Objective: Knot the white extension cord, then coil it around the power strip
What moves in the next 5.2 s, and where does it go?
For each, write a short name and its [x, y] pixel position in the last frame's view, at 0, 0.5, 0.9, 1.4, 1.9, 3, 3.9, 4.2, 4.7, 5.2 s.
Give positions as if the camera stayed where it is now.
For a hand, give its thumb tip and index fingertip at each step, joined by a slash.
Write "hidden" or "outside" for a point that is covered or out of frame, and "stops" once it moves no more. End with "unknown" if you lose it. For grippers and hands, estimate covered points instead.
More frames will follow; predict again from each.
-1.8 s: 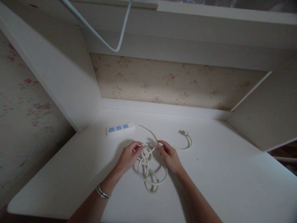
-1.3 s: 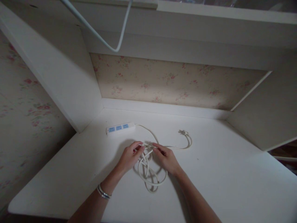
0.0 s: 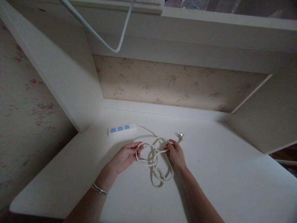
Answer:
left hand: [139, 150]/[142, 144] [136, 142]/[143, 143] [136, 145]/[140, 140] [133, 142]/[136, 140] [128, 140]/[128, 140] [147, 156]/[148, 155] [147, 153]/[148, 155] [145, 149]/[147, 154] [146, 154]/[147, 152] [140, 146]/[142, 146]
right hand: [168, 143]/[168, 140] [170, 142]/[169, 141] [173, 143]/[170, 142] [171, 148]/[168, 147] [171, 147]/[168, 147] [158, 155]/[162, 164] [154, 154]/[152, 157] [150, 155]/[145, 160] [149, 157]/[147, 155] [157, 149]/[157, 155]

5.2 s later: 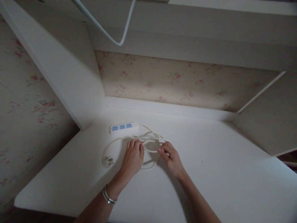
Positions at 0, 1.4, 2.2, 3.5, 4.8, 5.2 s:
left hand: [143, 145]/[144, 145] [141, 145]/[143, 144] [137, 143]/[139, 144] [140, 141]/[140, 143] [132, 158]/[136, 152] [125, 148]/[126, 147]
right hand: [160, 149]/[159, 154] [144, 148]/[139, 144] [151, 145]/[150, 147] [186, 137]/[182, 141] unknown

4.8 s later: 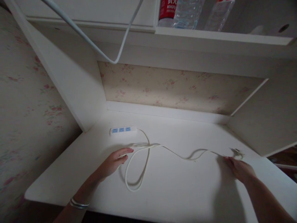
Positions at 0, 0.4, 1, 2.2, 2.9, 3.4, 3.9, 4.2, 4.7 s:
white power strip with extension cord: [123, 130] [124, 131] [123, 131] [122, 126] [123, 128] [115, 125] [103, 125] [102, 124] [104, 123]
left hand: [129, 156]/[132, 151] [123, 148]/[124, 147] [148, 145]/[155, 142] [136, 132]/[139, 133] [159, 140]/[159, 131] [144, 134]/[143, 137] [134, 127]/[133, 130] [129, 129]/[130, 126] [105, 133]/[102, 126]

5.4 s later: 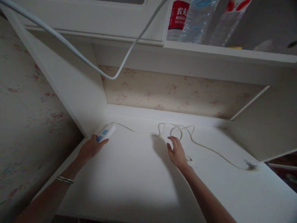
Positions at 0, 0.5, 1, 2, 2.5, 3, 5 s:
white power strip with extension cord: [104, 134] [109, 152] [113, 154] [117, 154] [129, 170] [127, 172] [130, 162]
left hand: [108, 139]/[99, 139] [112, 159]/[109, 145] [108, 157]/[117, 143] [119, 159]/[119, 147] [126, 173]/[131, 164] [124, 175]/[134, 158] [126, 167]/[137, 146]
right hand: [170, 144]/[168, 137] [130, 143]/[130, 134] [125, 163]/[133, 160] [131, 171]/[135, 169] [128, 164]/[129, 163] [145, 140]/[146, 145] [143, 153]/[146, 165]

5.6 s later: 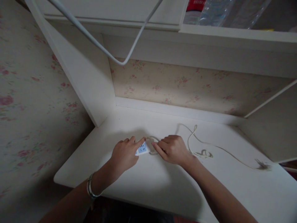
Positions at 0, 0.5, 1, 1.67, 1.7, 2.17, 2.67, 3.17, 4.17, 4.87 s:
white power strip with extension cord: [140, 149] [145, 168] [145, 153] [140, 144] [141, 145] [149, 172] [149, 166] [141, 149] [119, 124] [139, 134]
left hand: [133, 153]/[145, 139] [138, 172]/[155, 157] [140, 159]/[152, 140] [136, 149]/[144, 130] [136, 151]/[145, 132] [141, 180]/[159, 161] [146, 179]/[157, 148] [141, 160]/[146, 134] [121, 129]/[117, 116] [136, 140]/[141, 121]
right hand: [154, 146]/[161, 151] [153, 136]/[161, 148] unknown

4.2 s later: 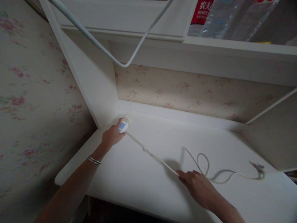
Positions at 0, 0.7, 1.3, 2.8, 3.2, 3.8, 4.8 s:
white power strip with extension cord: [122, 126] [142, 137] [138, 137] [155, 173] [157, 186] [154, 166] [150, 154]
left hand: [124, 132]/[120, 119] [139, 143]/[144, 124] [132, 143]/[140, 125] [157, 193]/[163, 154] [158, 207]/[166, 166] [154, 175]/[160, 147] [154, 158]/[152, 143]
right hand: [181, 179]/[176, 176] [146, 142]/[147, 134] [155, 157]/[158, 161] [163, 162]/[162, 161] [165, 153]/[162, 153] [166, 170]/[167, 178] [159, 174]/[160, 174]

